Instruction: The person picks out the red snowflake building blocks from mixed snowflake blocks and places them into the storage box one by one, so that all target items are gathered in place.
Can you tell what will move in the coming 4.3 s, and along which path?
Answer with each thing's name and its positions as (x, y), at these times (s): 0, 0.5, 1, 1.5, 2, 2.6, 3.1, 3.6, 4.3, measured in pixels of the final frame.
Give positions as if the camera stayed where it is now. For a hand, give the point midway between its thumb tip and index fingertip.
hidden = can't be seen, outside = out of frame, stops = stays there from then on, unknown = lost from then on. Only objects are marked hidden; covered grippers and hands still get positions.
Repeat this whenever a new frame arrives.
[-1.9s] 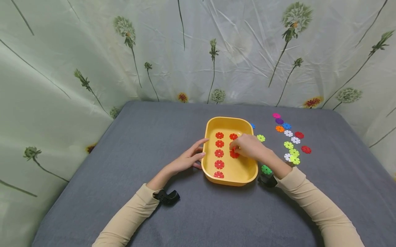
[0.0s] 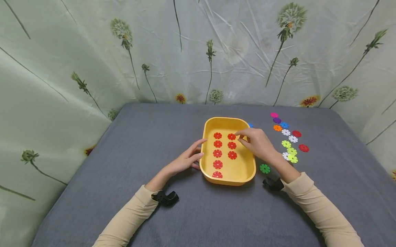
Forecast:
right hand: (236, 138) (244, 132) (254, 130) (266, 128) (278, 125) (290, 125) (298, 126) (301, 130) (299, 134)

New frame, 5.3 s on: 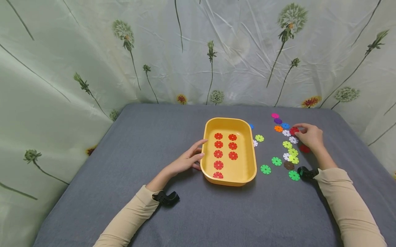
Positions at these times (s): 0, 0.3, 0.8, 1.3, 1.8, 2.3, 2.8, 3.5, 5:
red snowflake block: (295, 131) (293, 131) (288, 131) (281, 131) (276, 131) (273, 132) (269, 132) (260, 135) (239, 154)
right hand: (296, 130) (295, 130) (289, 129) (282, 129) (277, 130) (275, 131) (269, 132) (260, 135) (238, 154)

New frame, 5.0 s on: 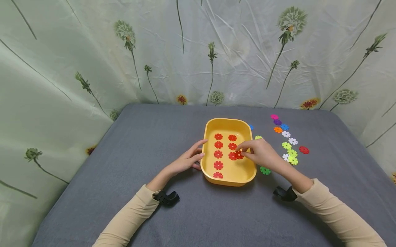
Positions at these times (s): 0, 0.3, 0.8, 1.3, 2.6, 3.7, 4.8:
red snowflake block: (239, 154) (237, 158) (236, 162) (235, 167) stops
right hand: (238, 154) (235, 158) (234, 162) (233, 164) (230, 160) (297, 127) (305, 149)

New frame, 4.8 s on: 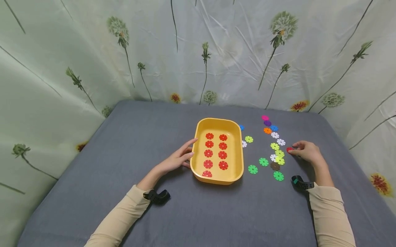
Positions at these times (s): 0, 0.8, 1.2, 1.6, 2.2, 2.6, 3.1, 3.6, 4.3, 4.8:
red snowflake block: (291, 150) (291, 149) (291, 149) (290, 148) (287, 144) (280, 142) (273, 142) (259, 146) (240, 152) (234, 158)
right hand: (292, 150) (291, 150) (290, 149) (290, 147) (287, 143) (280, 141) (272, 142) (258, 146) (239, 152) (232, 158)

